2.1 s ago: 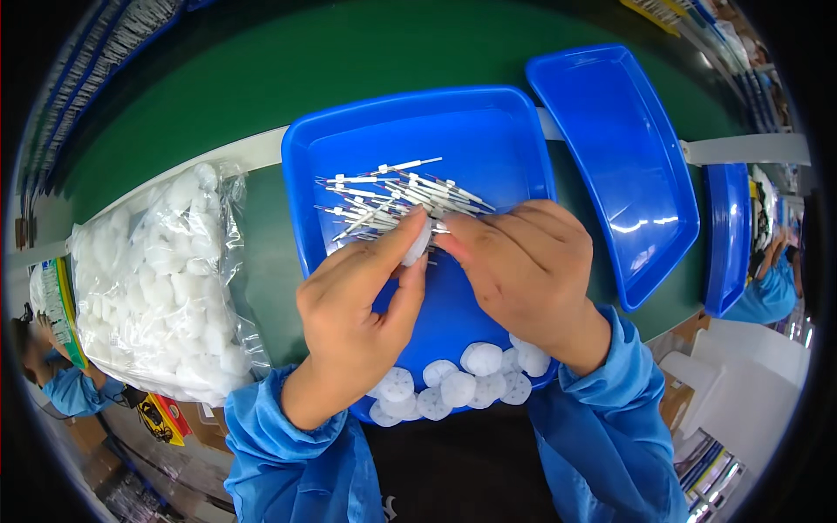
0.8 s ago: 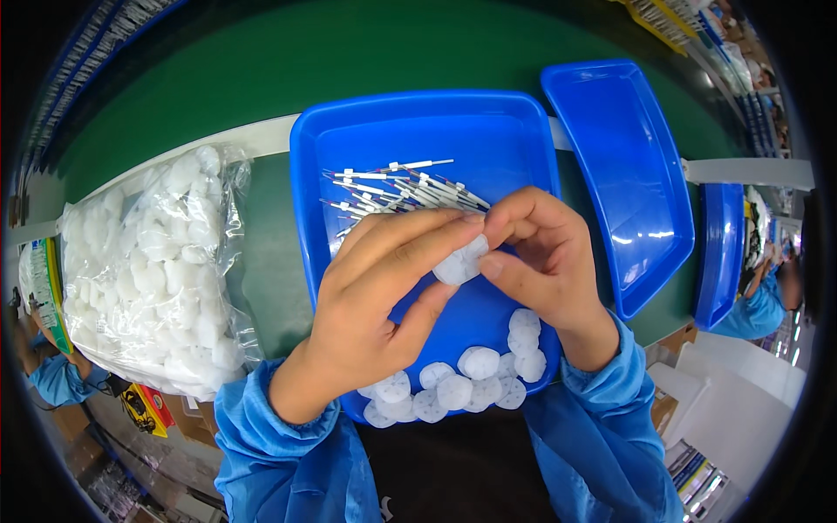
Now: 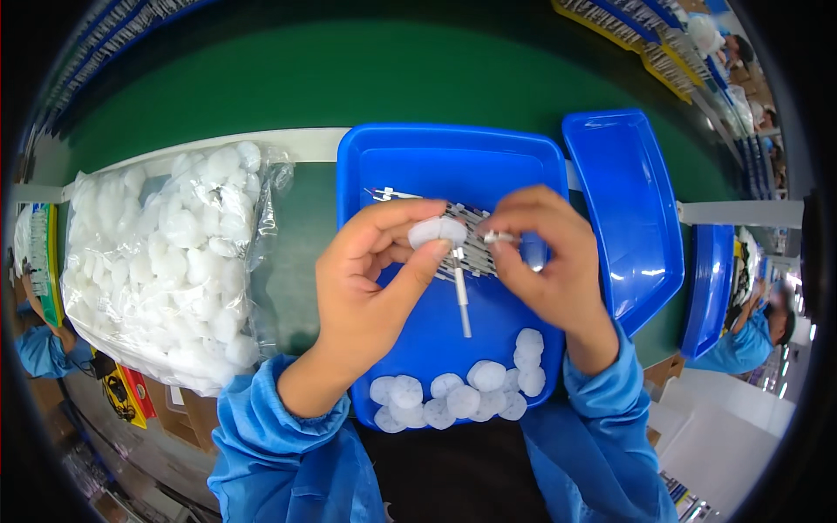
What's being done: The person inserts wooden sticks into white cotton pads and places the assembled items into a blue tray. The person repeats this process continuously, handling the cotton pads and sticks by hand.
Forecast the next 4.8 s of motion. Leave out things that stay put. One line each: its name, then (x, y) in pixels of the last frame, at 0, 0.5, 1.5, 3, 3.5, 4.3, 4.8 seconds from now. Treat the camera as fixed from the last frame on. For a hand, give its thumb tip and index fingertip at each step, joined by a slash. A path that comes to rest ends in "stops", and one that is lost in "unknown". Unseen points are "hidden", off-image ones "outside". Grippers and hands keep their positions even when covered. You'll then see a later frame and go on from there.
white round perforated pad: (437, 234) (438, 236) (453, 261) (456, 268) (447, 251) (437, 233) (453, 247)
thin white stick: (504, 238) (484, 258) (472, 248) hidden hidden hidden hidden
thin white stick: hidden hidden hidden hidden (507, 244) (484, 259) (479, 251)
left hand: (437, 248)/(433, 206) (438, 251)/(445, 211) (443, 282)/(460, 234) (471, 304)/(478, 256) (453, 263)/(465, 223) (432, 254)/(447, 211) (440, 263)/(462, 227)
right hand: (486, 242)/(478, 216) (483, 271)/(483, 249) (473, 259)/(482, 249) (520, 274)/(527, 247) (512, 244)/(516, 232) (485, 280)/(481, 251) (472, 266)/(481, 255)

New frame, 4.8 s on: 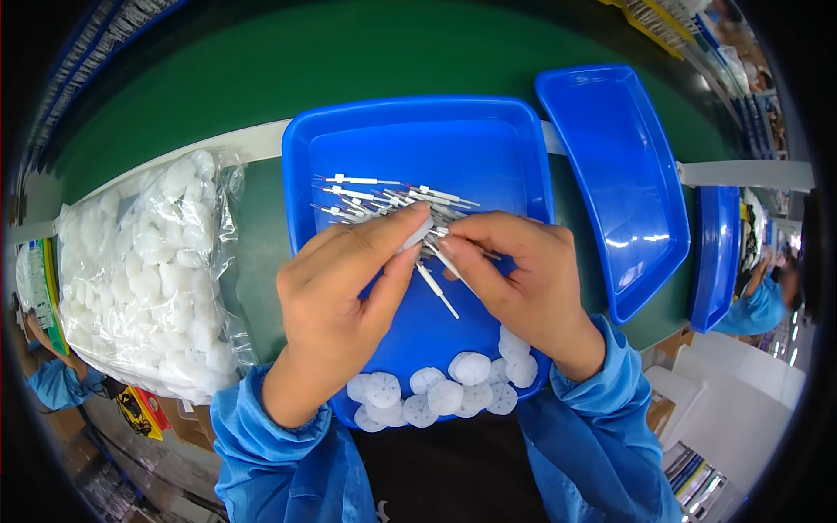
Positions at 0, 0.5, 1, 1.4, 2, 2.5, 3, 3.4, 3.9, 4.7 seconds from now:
white round perforated pad: (416, 234) (404, 239) (414, 248) (429, 259) (435, 255) (440, 264) (384, 244) (402, 230) (408, 230) (418, 241)
thin white stick: hidden hidden hidden hidden hidden hidden hidden (463, 251) (444, 239) (447, 235)
left hand: (405, 253)/(420, 212) (408, 259)/(411, 208) (429, 279)/(421, 221) (430, 282)/(437, 228) (435, 282)/(437, 226) (443, 292)/(442, 239) (374, 240)/(386, 196) (395, 247)/(408, 201) (399, 254)/(409, 206) (429, 273)/(413, 210)
right hand: (442, 253)/(451, 240) (443, 245)/(451, 229) (453, 255)/(451, 215) (449, 269)/(447, 222) (458, 264)/(457, 226) (466, 274)/(468, 243) (452, 198)/(447, 181) (449, 254)/(448, 229) (445, 252)/(449, 233) (444, 250)/(454, 224)

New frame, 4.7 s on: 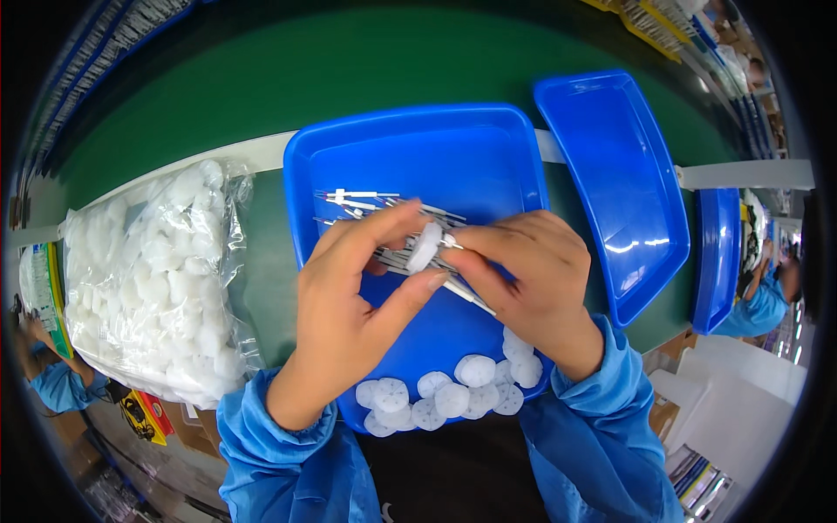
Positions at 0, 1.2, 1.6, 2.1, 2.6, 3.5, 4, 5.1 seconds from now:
white round perforated pad: (424, 247) (434, 275) (372, 245) (400, 236) (405, 230) (429, 242) (424, 247) (438, 280)
left hand: (434, 279)/(419, 218) (429, 281)/(447, 237) (376, 255)/(393, 206) (390, 260)/(409, 198) (392, 255)/(400, 211) (411, 268)/(427, 228) (408, 270)/(419, 231) (430, 291)/(450, 243)
right hand: (449, 256)/(458, 230) (466, 255)/(461, 232) (495, 233)/(480, 219) (468, 260)/(461, 236) (469, 271)/(456, 241) (455, 254)/(472, 247) (458, 261)/(462, 246) (453, 293)/(455, 245)

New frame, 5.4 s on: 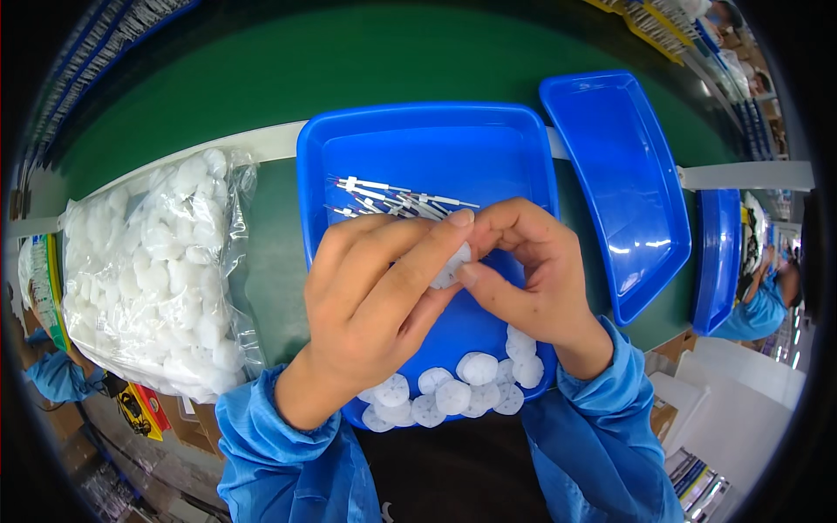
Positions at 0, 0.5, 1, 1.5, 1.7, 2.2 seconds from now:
white round perforated pad: (449, 264) (450, 307) (449, 323) (629, 117) (625, 99) (652, 105)
white round perforated pad: hidden hidden hidden (397, 371) (339, 306) (339, 306)
left hand: (442, 284)/(457, 224) (398, 317)/(424, 247) (420, 335)/(431, 319) (425, 490)/(435, 480) (407, 452)/(416, 447) (328, 426)/(324, 423)
right hand: (459, 273)/(461, 240) (478, 315)/(475, 301) (472, 332)/(470, 321) (630, 132)/(634, 130) (624, 110)/(629, 118) (594, 367)/(591, 357)

